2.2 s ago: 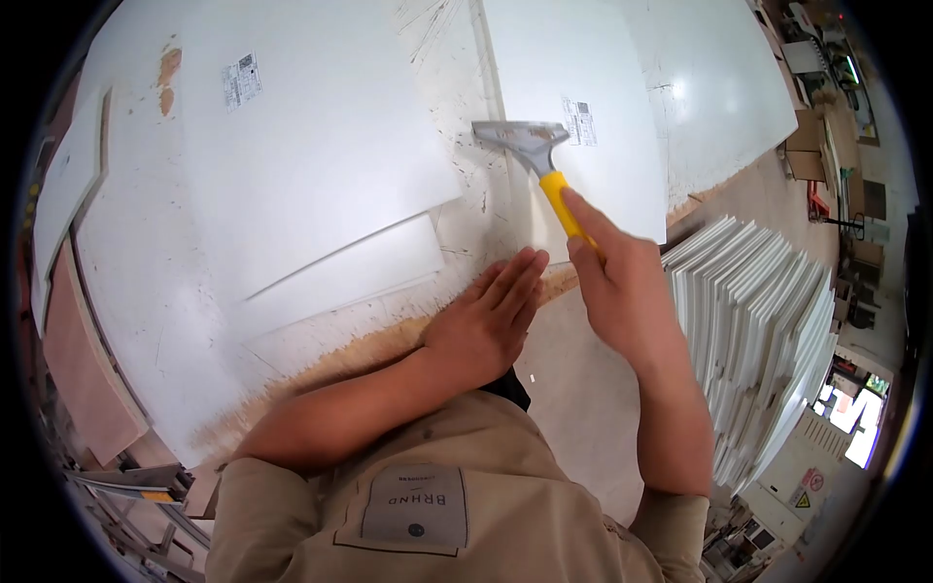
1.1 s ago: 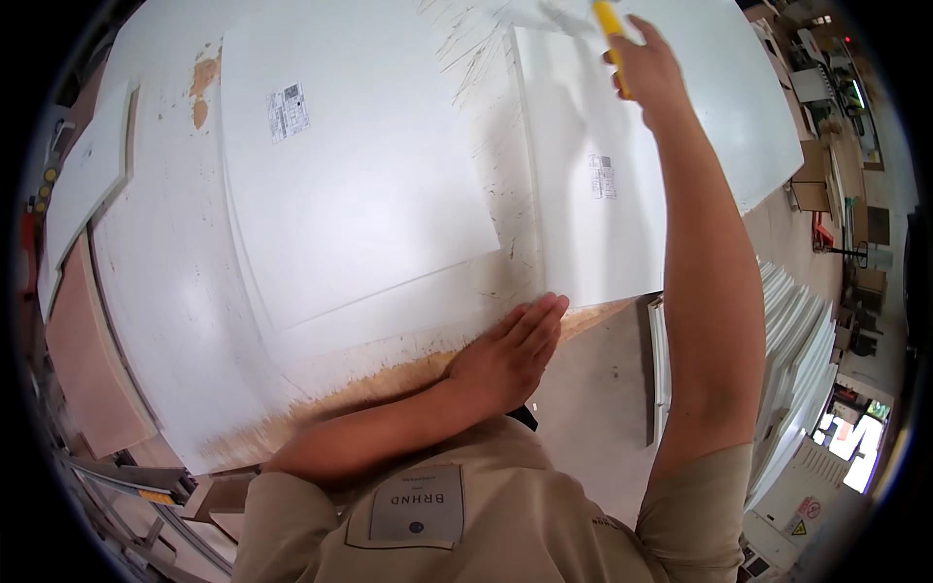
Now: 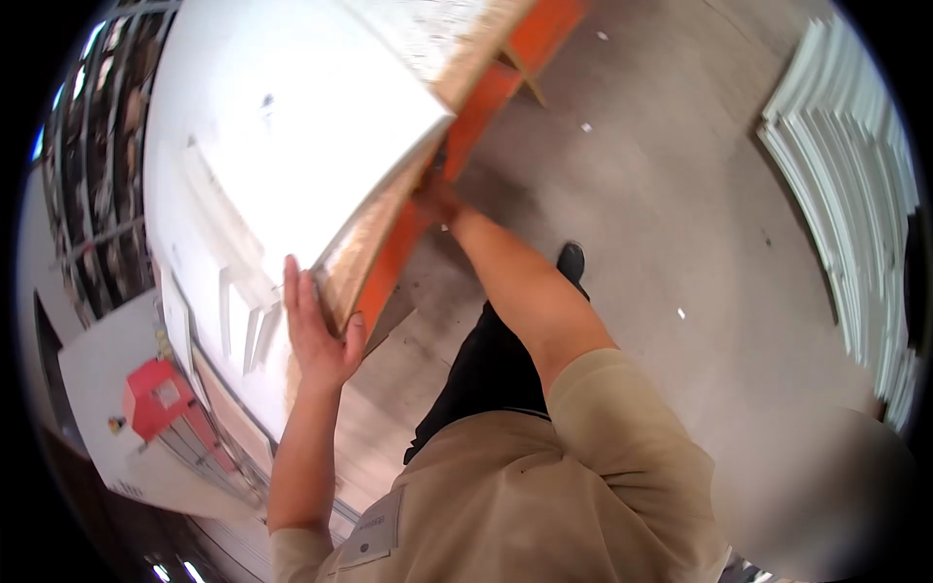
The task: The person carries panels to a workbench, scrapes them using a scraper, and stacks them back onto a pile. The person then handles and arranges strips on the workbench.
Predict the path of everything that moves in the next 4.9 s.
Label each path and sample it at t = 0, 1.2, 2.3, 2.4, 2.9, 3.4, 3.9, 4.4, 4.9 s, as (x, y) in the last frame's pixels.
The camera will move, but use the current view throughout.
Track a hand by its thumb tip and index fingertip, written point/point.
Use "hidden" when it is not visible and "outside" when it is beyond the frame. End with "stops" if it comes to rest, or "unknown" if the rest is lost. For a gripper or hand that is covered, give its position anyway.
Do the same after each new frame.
stack of white labelled panels: (306, 124) (206, 269) (294, 322) (311, 327) (460, 324) hidden hidden hidden hidden
left hand: (342, 316)/(296, 274) (206, 402)/(202, 375) (294, 440)/(270, 389) (309, 455)/(285, 399) (443, 514)/(412, 435) unknown
right hand: (413, 202)/(419, 192) (190, 333)/(198, 283) (327, 420)/(347, 358) (357, 430)/(379, 360) (612, 516)/(601, 379) unknown

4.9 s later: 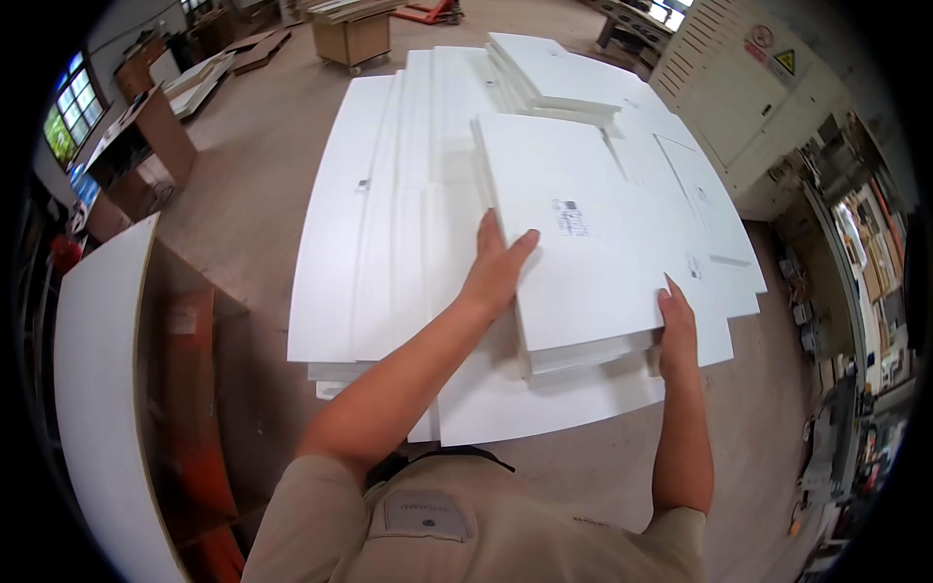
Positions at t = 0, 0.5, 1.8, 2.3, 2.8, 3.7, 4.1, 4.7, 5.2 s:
right hand: (663, 293)/(658, 275) (678, 293)/(678, 269) unknown

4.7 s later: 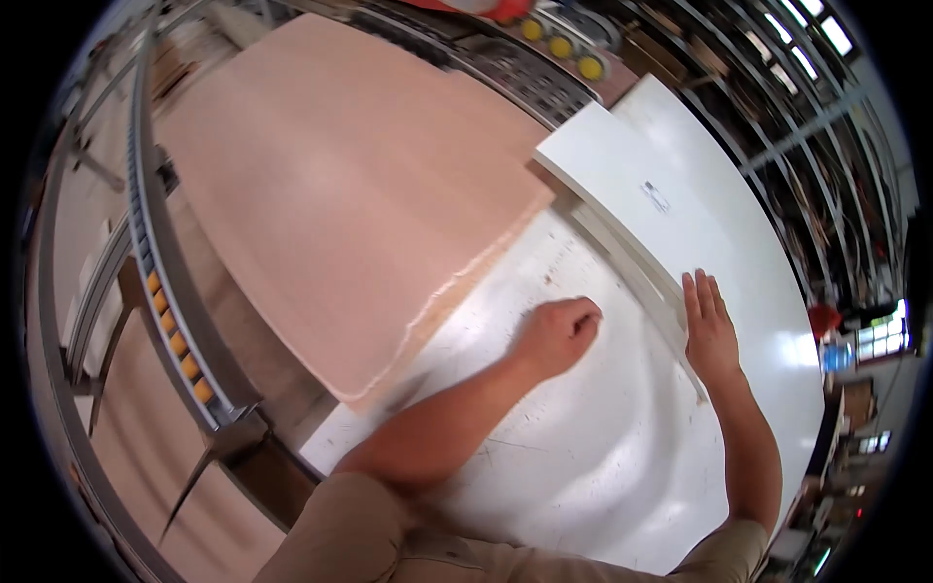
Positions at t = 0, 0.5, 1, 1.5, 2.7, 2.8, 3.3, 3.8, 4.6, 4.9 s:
white labelled panel: (641, 204) (659, 255) (660, 268) (678, 343) (715, 358) (715, 358) hidden hidden hidden hidden
stack of white labelled panels: hidden hidden outside outside (519, 79) (514, 79) (605, 142) (806, 529) (724, 560) (704, 572)
left hand: (593, 320)/(594, 318) (589, 313)/(592, 311) (604, 197)/(581, 181) (639, 261)/(634, 245) (483, 167)/(482, 160) (487, 172)/(485, 163) (489, 174)/(487, 165) (486, 171)/(483, 158) (545, 470)/(555, 443) (585, 451)/(583, 414)
right hand: (707, 321)/(690, 277) (720, 297)/(717, 272) (715, 250)/(710, 253) (747, 398)/(744, 382) (574, 129)/(582, 148) (568, 127)/(573, 145) (652, 177)/(640, 180) (752, 454)/(743, 441) (731, 455)/(723, 451) (715, 473)/(708, 467)

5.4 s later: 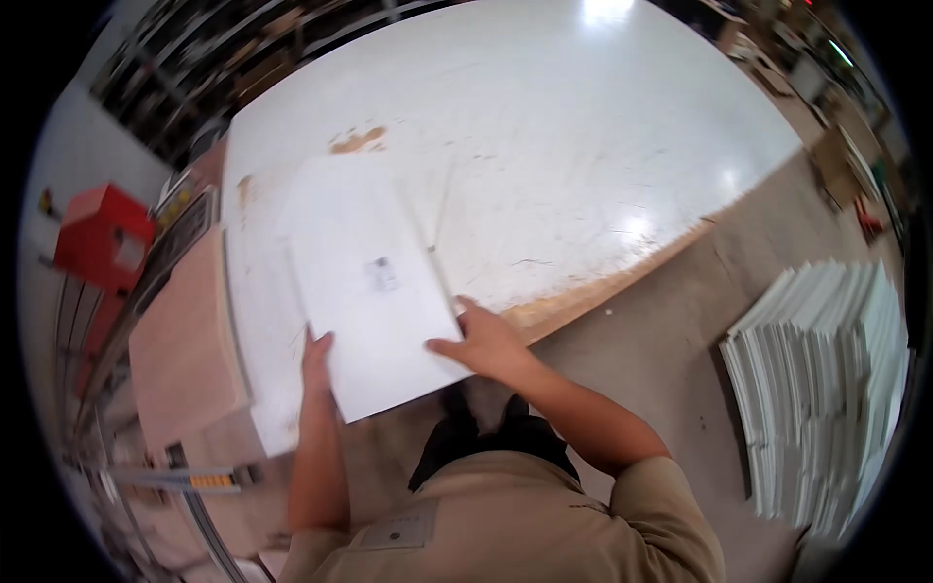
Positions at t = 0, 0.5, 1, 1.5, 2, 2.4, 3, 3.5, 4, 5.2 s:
stack of white labelled panels: (376, 291) (363, 276) (335, 203) (342, 207) (571, 338) (697, 311) (859, 295) (890, 331) (900, 291) (902, 301)
left hand: (329, 333)/(328, 310) (344, 316)/(348, 304) (314, 252)/(306, 259) (329, 270)/(318, 259) (522, 370)/(486, 332) (650, 333)/(615, 316) (841, 276)/(830, 262) (883, 307)/(879, 297) (892, 263)/(887, 266) (899, 277)/(897, 285)
right hand: (430, 333)/(451, 301) (413, 259)/(422, 255) (375, 125)/(394, 128) (407, 204)/(412, 196) (644, 347)/(622, 333) (733, 330)/(706, 332) (852, 353)/(834, 342) (879, 385)/(868, 378) (901, 320)/(893, 317) unknown

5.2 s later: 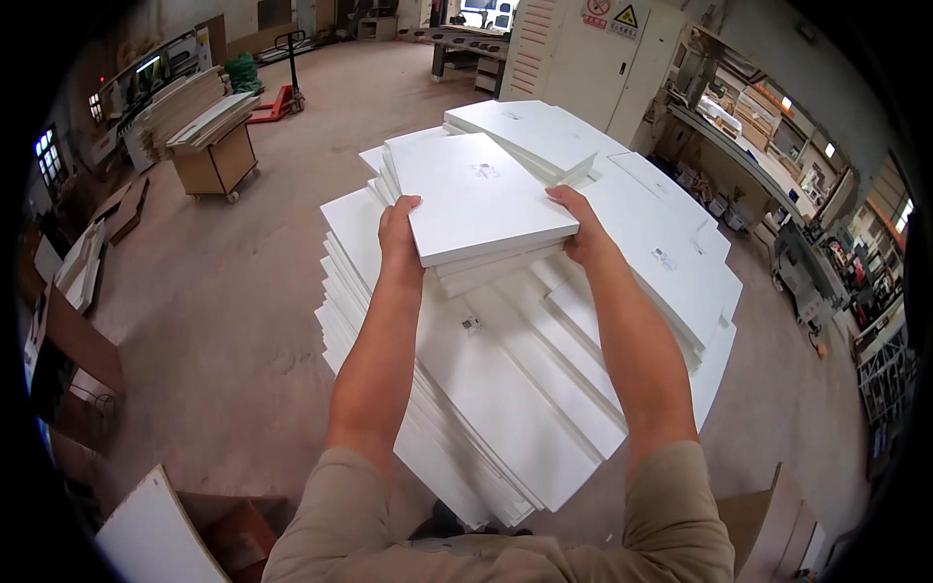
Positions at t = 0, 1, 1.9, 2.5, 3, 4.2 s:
stack of white labelled panels: (478, 197) (545, 147) (518, 110) (527, 107) hidden hidden
left hand: (413, 197)/(422, 195) (490, 140)/(490, 142) (517, 110)/(482, 131) (436, 132)/(440, 146) unknown
right hand: (552, 186)/(541, 195) (629, 167)/(601, 152) (577, 121)/(598, 142) (611, 262)/(616, 227) unknown

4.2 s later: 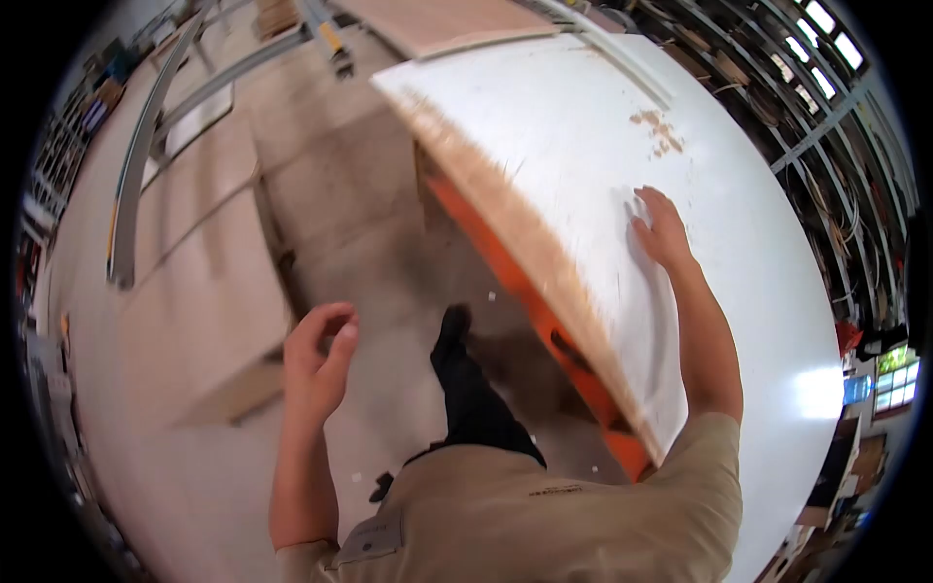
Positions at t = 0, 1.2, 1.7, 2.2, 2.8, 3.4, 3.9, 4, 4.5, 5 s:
long narrow white strip: (612, 51) (580, 24) outside outside outside outside outside outside outside (575, 2)
left hand: (348, 323)/(346, 306) (576, 57)/(582, 71) outside/(549, 13) outside outside outside outside outside outside (560, 20)/(576, 21)
right hand: (639, 218)/(640, 192) (595, 143)/(570, 154) (504, 187)/(499, 199) (497, 224)/(482, 248) (476, 222)/(460, 254) (448, 253)/(438, 291) (456, 261)/(443, 301) (459, 262)/(444, 301) (515, 269)/(497, 319) (595, 166)/(581, 211)

